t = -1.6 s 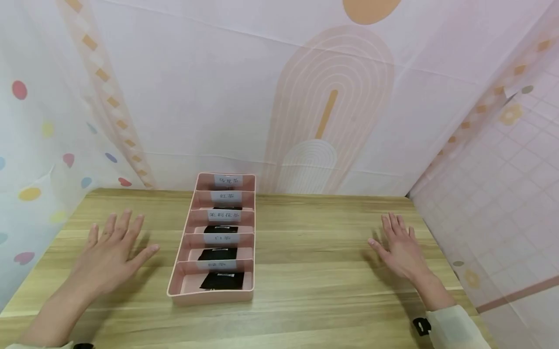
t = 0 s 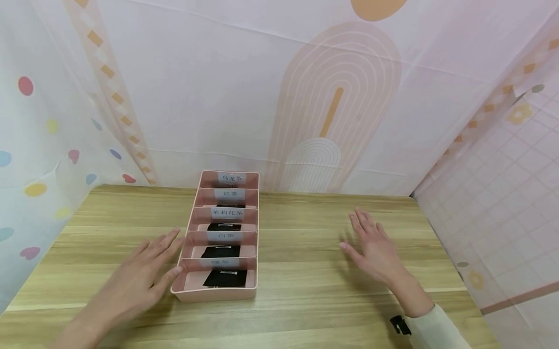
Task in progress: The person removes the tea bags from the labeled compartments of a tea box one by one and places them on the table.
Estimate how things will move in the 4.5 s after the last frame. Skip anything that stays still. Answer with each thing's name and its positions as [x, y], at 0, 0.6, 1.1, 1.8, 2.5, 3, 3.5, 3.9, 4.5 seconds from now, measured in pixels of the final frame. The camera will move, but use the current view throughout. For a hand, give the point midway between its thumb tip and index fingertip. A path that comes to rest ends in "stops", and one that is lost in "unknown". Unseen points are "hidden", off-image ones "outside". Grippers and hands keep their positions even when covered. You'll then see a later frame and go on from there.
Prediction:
black tea bag with bright green label: [226, 278] [226, 278] [226, 278] [226, 278] [226, 278] [226, 278] [215, 279] [215, 280] [214, 284]
right hand: [333, 228] [310, 229] [294, 231] [262, 248] [227, 270] [211, 286] stops

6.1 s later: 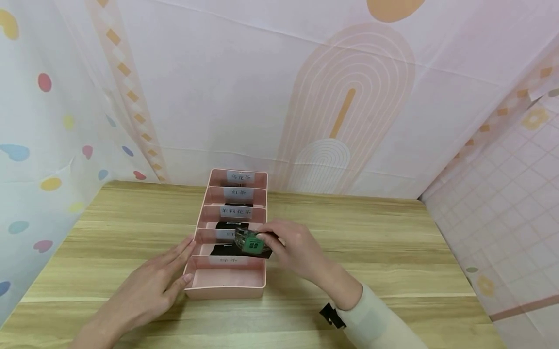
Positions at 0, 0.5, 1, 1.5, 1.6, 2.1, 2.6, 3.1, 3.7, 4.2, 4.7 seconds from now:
black tea bag with bright green label: [252, 243] [268, 227] [281, 220] [290, 217] [291, 218] [292, 224] [290, 233] stops
right hand: [246, 236] [263, 216] [274, 208] [283, 205] [283, 205] [282, 211] [279, 219] [280, 221] [280, 221] [285, 217] [289, 211]

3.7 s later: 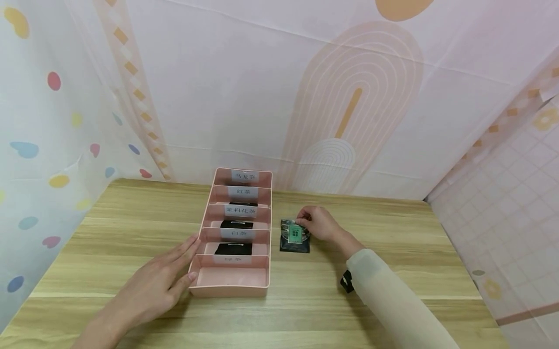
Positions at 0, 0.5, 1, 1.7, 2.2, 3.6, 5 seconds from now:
right hand: [284, 221] [289, 217] [293, 211] [284, 214] [269, 222] [224, 250] [224, 258]

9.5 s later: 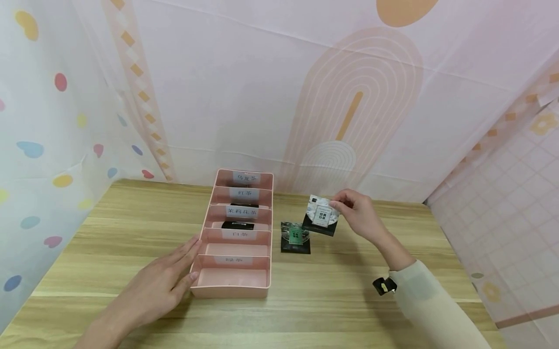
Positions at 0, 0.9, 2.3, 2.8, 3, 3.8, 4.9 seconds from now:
white and black tea bag: [321, 215] [333, 229] [331, 236] stops
right hand: [317, 204] [326, 217] [319, 224] [323, 220] [325, 215] [315, 207] [276, 214]

